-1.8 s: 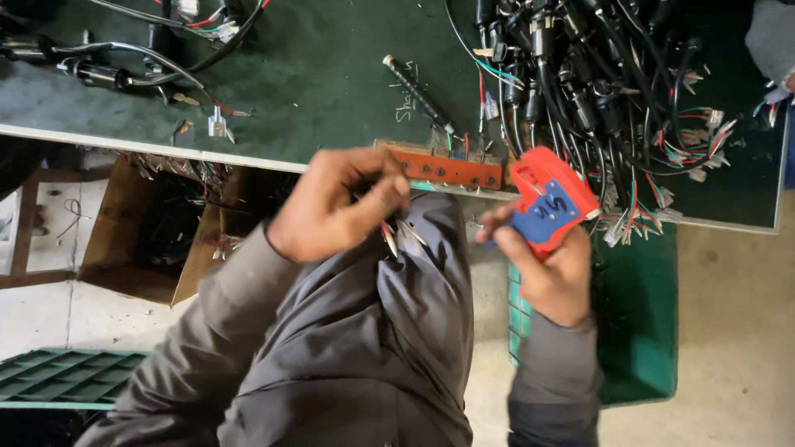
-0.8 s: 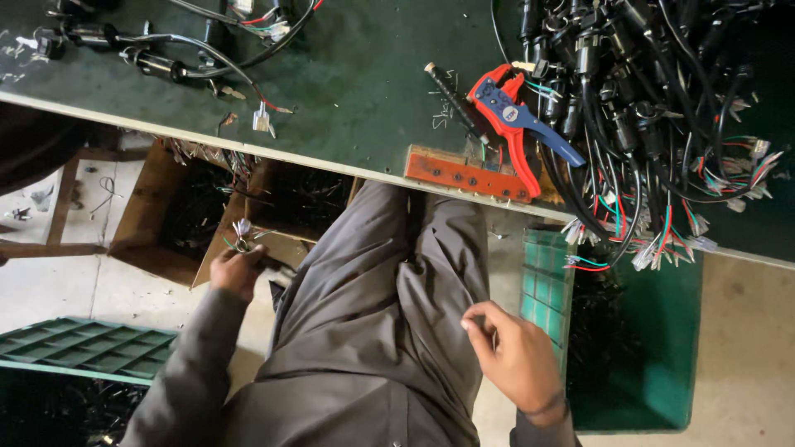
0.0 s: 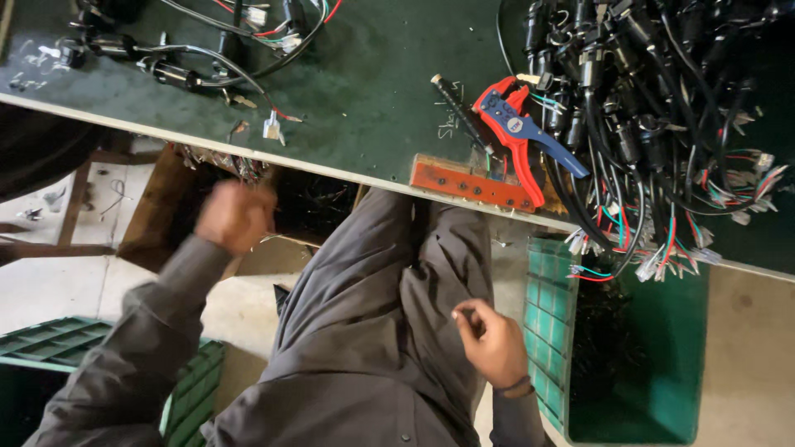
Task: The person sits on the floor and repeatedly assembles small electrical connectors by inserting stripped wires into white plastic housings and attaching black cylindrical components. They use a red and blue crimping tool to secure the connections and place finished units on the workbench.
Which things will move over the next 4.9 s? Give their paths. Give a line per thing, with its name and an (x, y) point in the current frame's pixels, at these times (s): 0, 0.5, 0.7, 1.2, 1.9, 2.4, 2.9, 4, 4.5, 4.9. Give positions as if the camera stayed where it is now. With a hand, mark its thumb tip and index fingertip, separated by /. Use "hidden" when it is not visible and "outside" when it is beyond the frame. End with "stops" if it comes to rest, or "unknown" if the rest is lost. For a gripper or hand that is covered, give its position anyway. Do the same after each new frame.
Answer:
black ignition switch with cable: hidden hidden (444, 269) (439, 268) (441, 278) (440, 283) (448, 264) (443, 246) (446, 243) (453, 250)
left hand: (237, 179)/(245, 174) (271, 47)/(282, 17) (375, 278)/(419, 261) (461, 262)/(465, 240) (467, 264)/(475, 252) (471, 272)/(468, 268) (470, 240)/(469, 238) (458, 214)/(456, 218) (458, 208)/(458, 211) (473, 217)/(475, 236)
right hand: (456, 314)/(458, 310) (452, 298)/(455, 292) (532, 279)/(512, 260) (501, 273)/(473, 277) (492, 285)/(490, 271) (473, 284)/(469, 275) (484, 237)/(485, 244) (488, 218)/(488, 214) (497, 218)/(504, 213) (504, 213)/(506, 219)

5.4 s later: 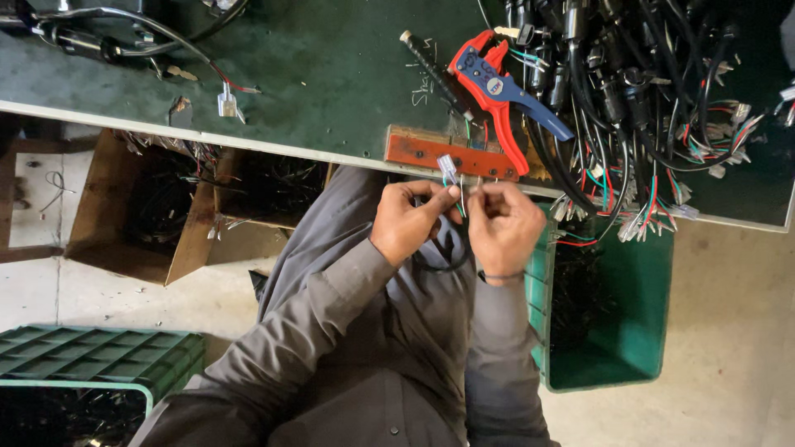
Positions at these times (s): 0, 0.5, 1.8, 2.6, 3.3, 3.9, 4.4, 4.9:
black ignition switch with cable: (435, 226) (437, 222) (432, 219) (423, 249) (416, 250) (420, 241) (425, 247) (431, 240)
small keys with black head: hidden hidden hidden hidden (457, 299) (563, 275) (498, 286) (492, 268)
left hand: (453, 189)/(455, 209) (452, 186)/(459, 201) (447, 185)/(445, 189) (440, 305)/(443, 276) (411, 304)/(434, 283) (437, 283)/(449, 250) (441, 287)/(463, 260) (440, 295)/(473, 268)
right hand: (474, 190)/(479, 192) (491, 183)/(494, 181) (462, 187)/(446, 191) (478, 266)/(463, 268) (450, 312)/(458, 291) (544, 277)/(548, 265) (495, 284)/(498, 280) (482, 271)/(480, 266)

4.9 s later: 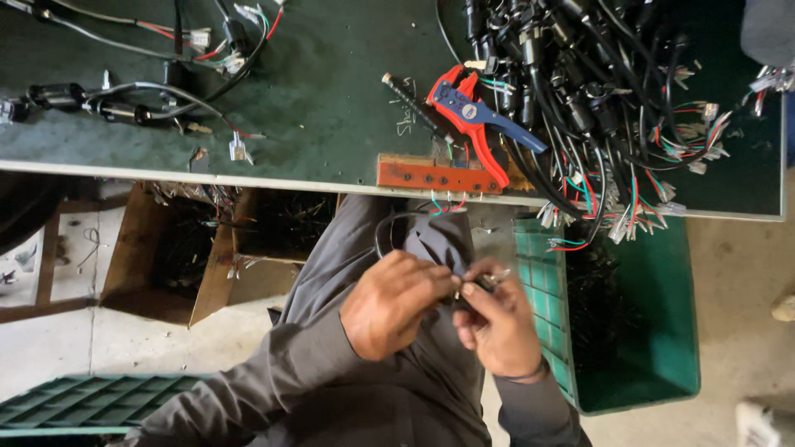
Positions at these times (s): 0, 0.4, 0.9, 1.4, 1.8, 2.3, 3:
black ignition switch with cable: (416, 261) (420, 280) (421, 289) (424, 296) (425, 301) (426, 288) (433, 278)
small keys with black head: (479, 284) (464, 304) (467, 314) (473, 325) (479, 336) (479, 327) (484, 308)
left hand: (425, 312)/(451, 282) (437, 321)/(446, 288) (446, 332)/(448, 297) (451, 341)/(455, 305) (454, 354)/(465, 315) (441, 331)/(464, 307) (451, 324)/(465, 294)
right hand: (470, 288)/(468, 283) (501, 254)/(490, 252) (469, 212)/(463, 209) (473, 217)/(464, 219) (475, 209)/(470, 210) (476, 328)/(472, 331) (505, 273)/(475, 288)

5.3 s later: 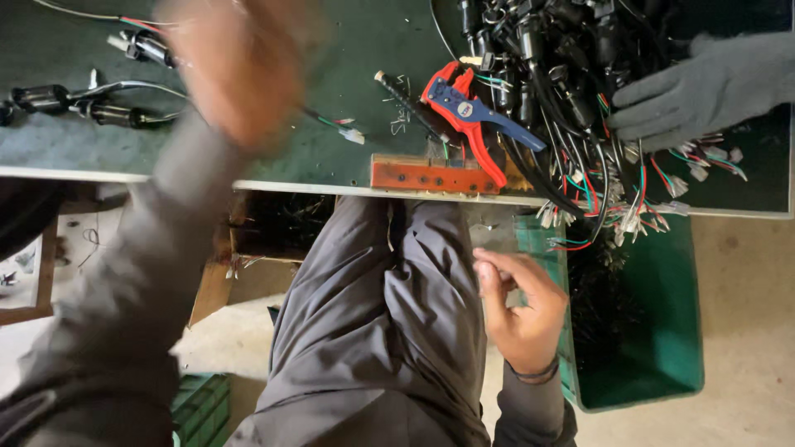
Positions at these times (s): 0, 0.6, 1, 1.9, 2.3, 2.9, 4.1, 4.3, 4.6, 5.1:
black ignition switch with cable: hidden (382, 273) (404, 268) (412, 277) (412, 279) (402, 245) (416, 232) stops
left hand: (329, 105)/(341, 68) (384, 289)/(380, 253) (433, 267)/(429, 258) (422, 263)/(433, 253) (428, 264)/(427, 253) (411, 225)/(414, 215) (437, 210)/(436, 225) stops
right hand: (487, 265)/(486, 251) (494, 268)/(474, 268) (437, 286)/(437, 269) (462, 271)/(460, 265) (455, 270)/(451, 263) (446, 218)/(452, 222) (457, 208)/(467, 219) (453, 206)/(463, 215) (452, 201)/(463, 210) (460, 204)/(461, 207)

